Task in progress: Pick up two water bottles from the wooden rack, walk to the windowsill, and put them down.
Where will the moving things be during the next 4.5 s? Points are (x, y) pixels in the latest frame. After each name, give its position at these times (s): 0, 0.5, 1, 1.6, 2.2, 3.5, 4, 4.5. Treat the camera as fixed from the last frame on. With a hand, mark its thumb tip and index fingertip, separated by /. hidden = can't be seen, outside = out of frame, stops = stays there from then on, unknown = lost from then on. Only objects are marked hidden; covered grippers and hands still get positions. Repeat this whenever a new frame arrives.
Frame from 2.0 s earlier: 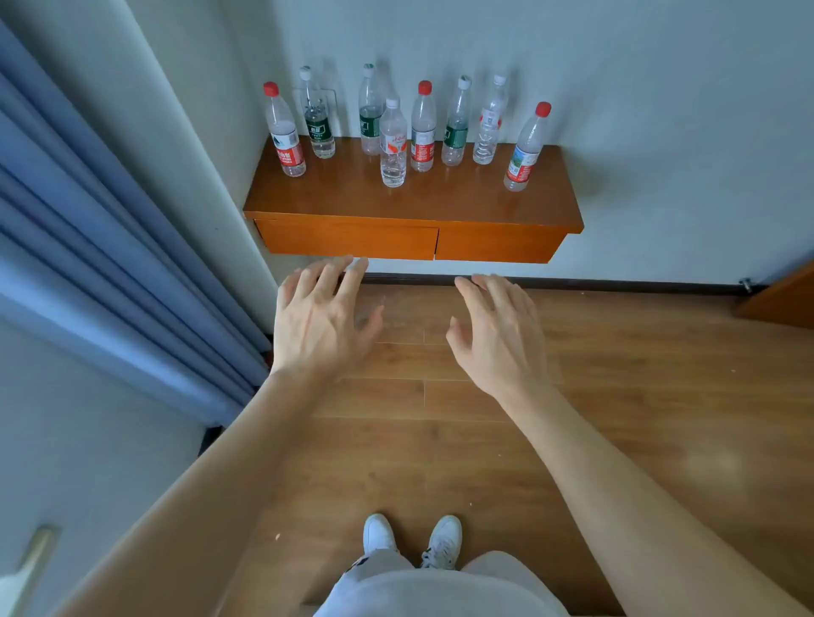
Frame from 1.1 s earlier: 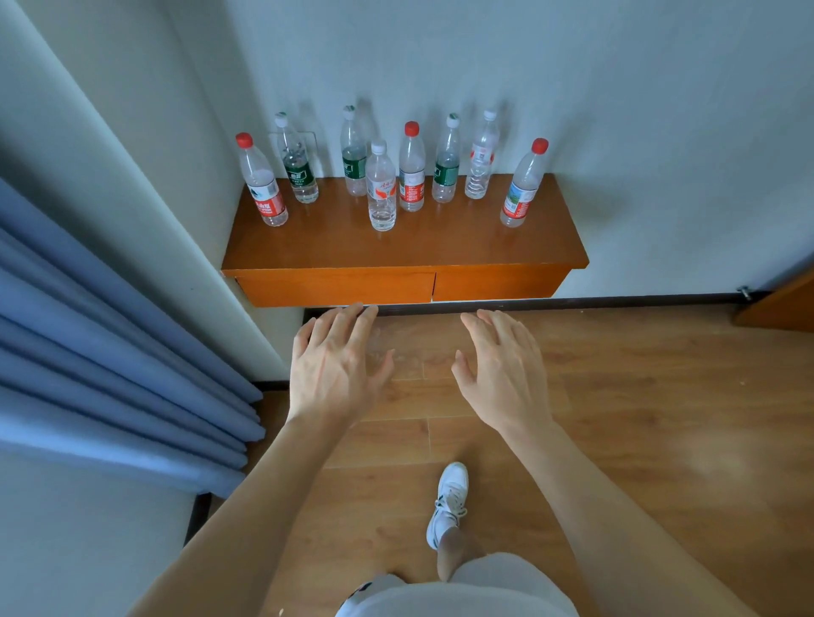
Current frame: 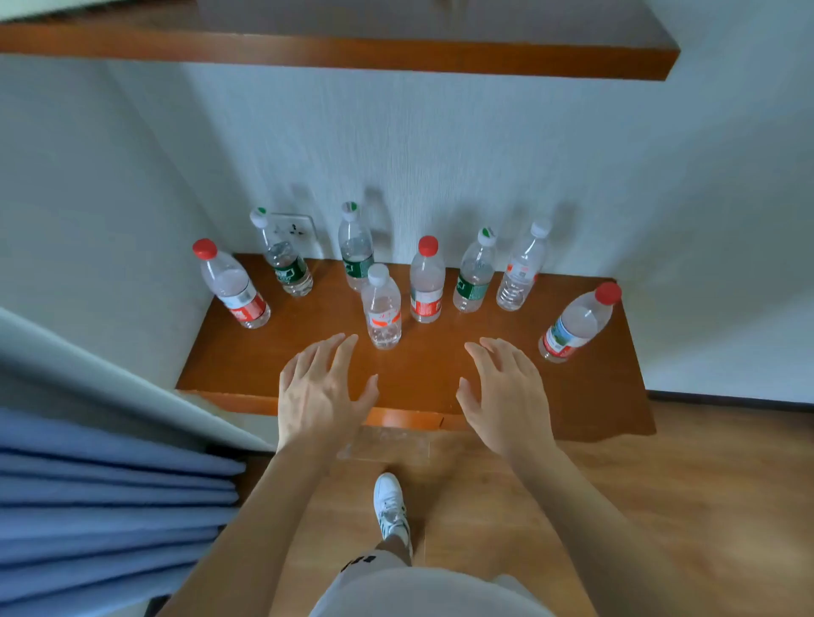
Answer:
white-capped water bottle with red and white label: (382, 308) (382, 308) (382, 308) (372, 296) (355, 267) outside hidden hidden
red-capped water bottle with red label: (427, 281) (427, 281) (427, 281) (418, 280) (420, 252) outside hidden hidden
left hand: (372, 378)/(350, 342) (380, 331)/(346, 295) (402, 320)/(369, 278) (396, 299)/(373, 286) (381, 254)/(357, 246) outside unknown
right hand: (459, 384)/(471, 349) (439, 317)/(457, 291) (407, 303)/(438, 276) (395, 296)/(423, 270) (386, 267)/(420, 238) outside unknown

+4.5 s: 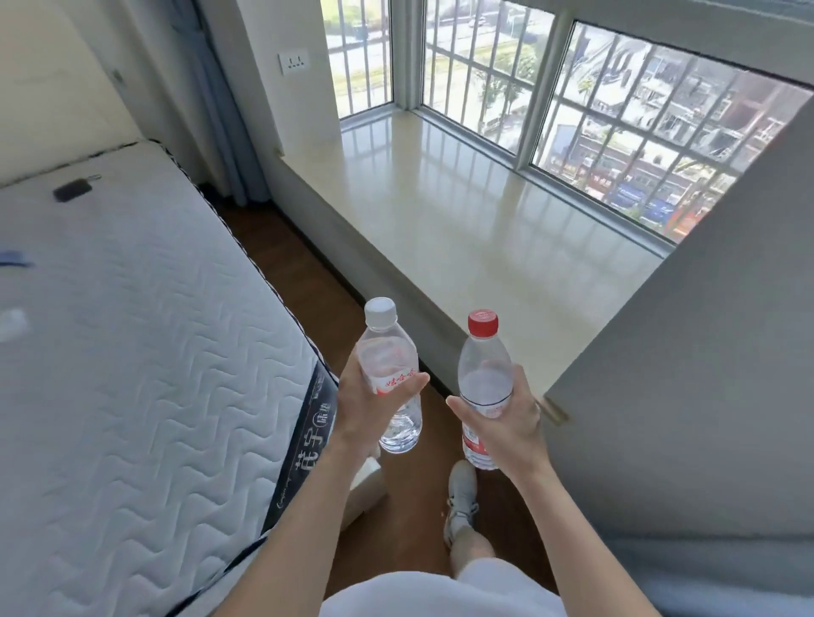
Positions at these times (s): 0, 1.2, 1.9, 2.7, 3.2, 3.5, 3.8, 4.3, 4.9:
white-capped water bottle with red and white label: (390, 377) (295, 174) (213, 111) (241, 55) (304, 48) (324, 64) (339, 100) (361, 122) (363, 129)
red-capped water bottle with red label: (485, 389) (346, 156) (258, 95) (266, 31) (323, 28) (340, 51) (357, 93) (373, 120) (375, 129)
left hand: (424, 376)/(385, 338) (316, 158)/(287, 162) (229, 102)/(212, 104) (256, 54)/(241, 43) (310, 43)/(310, 46) (328, 67)/(329, 59) (342, 99)/(342, 102) (364, 126)/(362, 120) (360, 136)/(362, 126)
right hand: (450, 401)/(485, 371) (333, 181)/(343, 164) (251, 117)/(262, 107) (258, 46)/(273, 50) (317, 49)/(331, 45) (331, 71)/(346, 67) (347, 111)/(360, 107) (364, 132)/(382, 133) (364, 140)/(385, 142)

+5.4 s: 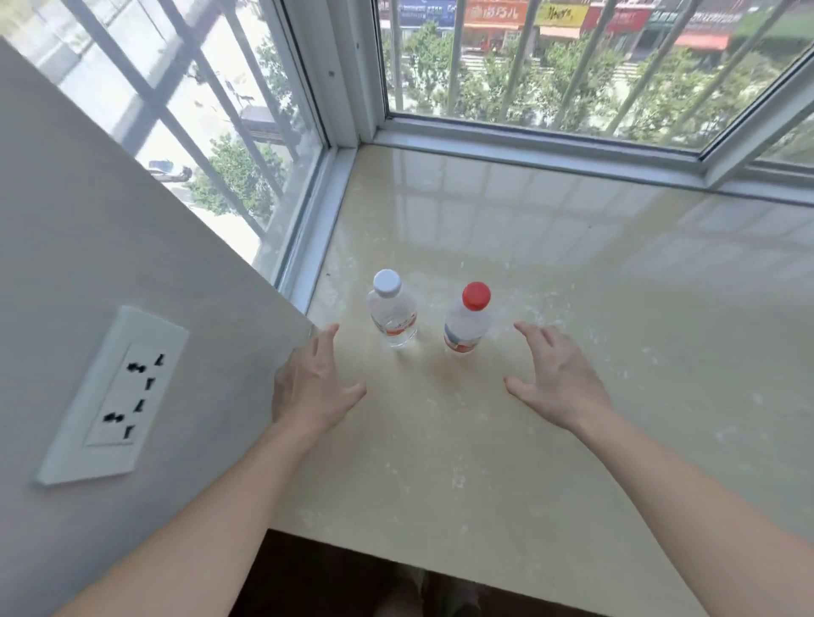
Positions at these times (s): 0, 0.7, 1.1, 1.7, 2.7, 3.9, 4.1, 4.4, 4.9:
left hand: (364, 378)/(333, 323) (493, 227)/(418, 64) outside unknown
right hand: (505, 383)/(520, 327) (726, 237)/(756, 101) outside unknown

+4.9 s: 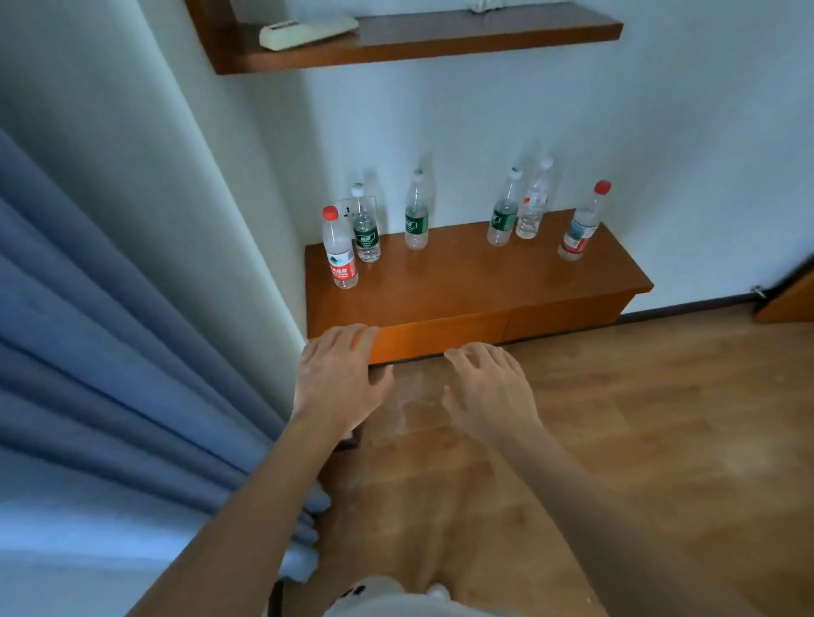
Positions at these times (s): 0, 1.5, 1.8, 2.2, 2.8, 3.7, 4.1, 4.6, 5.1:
red-capped water bottle with red label: (340, 249) (340, 249) (336, 247) (327, 239) (313, 181) (301, 319) (379, 566) outside hidden
water bottle with green label: (364, 225) (364, 225) (362, 223) (364, 216) (367, 161) (298, 254) (285, 450) outside hidden
left hand: (393, 365)/(375, 328) (359, 252)/(314, 247) (359, 244)/(322, 240) (346, 234)/(316, 230) (336, 169)/(314, 179) (315, 290)/(288, 317) (357, 504)/(348, 573) outside unknown
right hand: (450, 392)/(453, 362) (366, 236)/(380, 214) (351, 237)/(359, 213) (351, 227)/(358, 212) (350, 169)/(356, 155) (303, 269)/(277, 258) (319, 482)/(268, 470) outside unknown

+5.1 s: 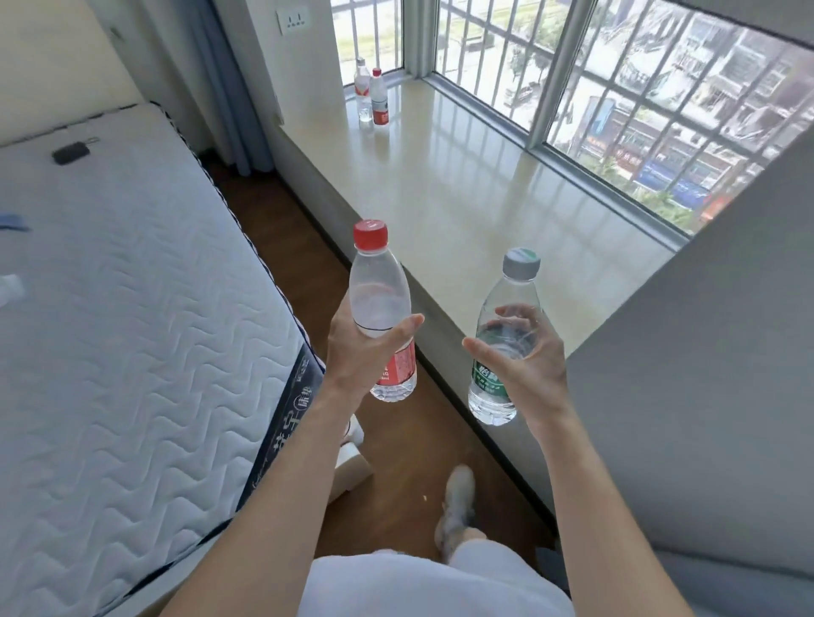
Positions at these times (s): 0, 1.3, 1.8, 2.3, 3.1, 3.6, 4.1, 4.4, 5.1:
red-capped water bottle with red label: (383, 312) (221, 65) (190, 11) outside outside (389, 56) (403, 96) (401, 101) (402, 111)
water bottle with green label: (504, 338) (290, 83) (263, 47) (286, 8) (375, 22) (410, 90) (425, 129) (424, 134) (425, 143)
left hand: (420, 319)/(386, 290) (249, 82)/(219, 81) (223, 46)/(198, 29) (253, 0)/outside (354, 15)/(358, 13) (393, 91)/(395, 86) (406, 126)/(410, 117) (404, 131)/(405, 130) (396, 144)/(404, 134)
right hand: (463, 345)/(497, 316) (266, 86)/(279, 72) (238, 43)/(256, 38) (268, 9)/outside (360, 20)/(378, 20) (400, 93)/(412, 89) (415, 126)/(430, 129) (413, 131)/(430, 135) (407, 144)/(426, 148)

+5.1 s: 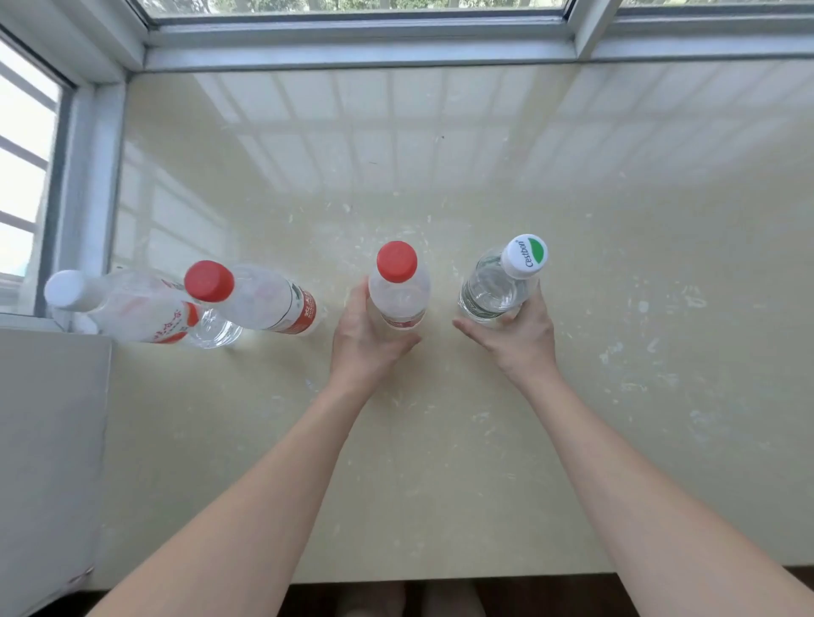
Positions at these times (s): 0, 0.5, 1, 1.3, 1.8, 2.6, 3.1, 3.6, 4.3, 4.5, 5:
red-capped water bottle with red label: (399, 286) (399, 337) (399, 337) (399, 337) (399, 337) hidden hidden hidden hidden hidden hidden
left hand: (415, 336)/(380, 288) (373, 436)/(347, 380) unknown
right hand: (455, 322)/(498, 281) (555, 380)/(569, 331) unknown

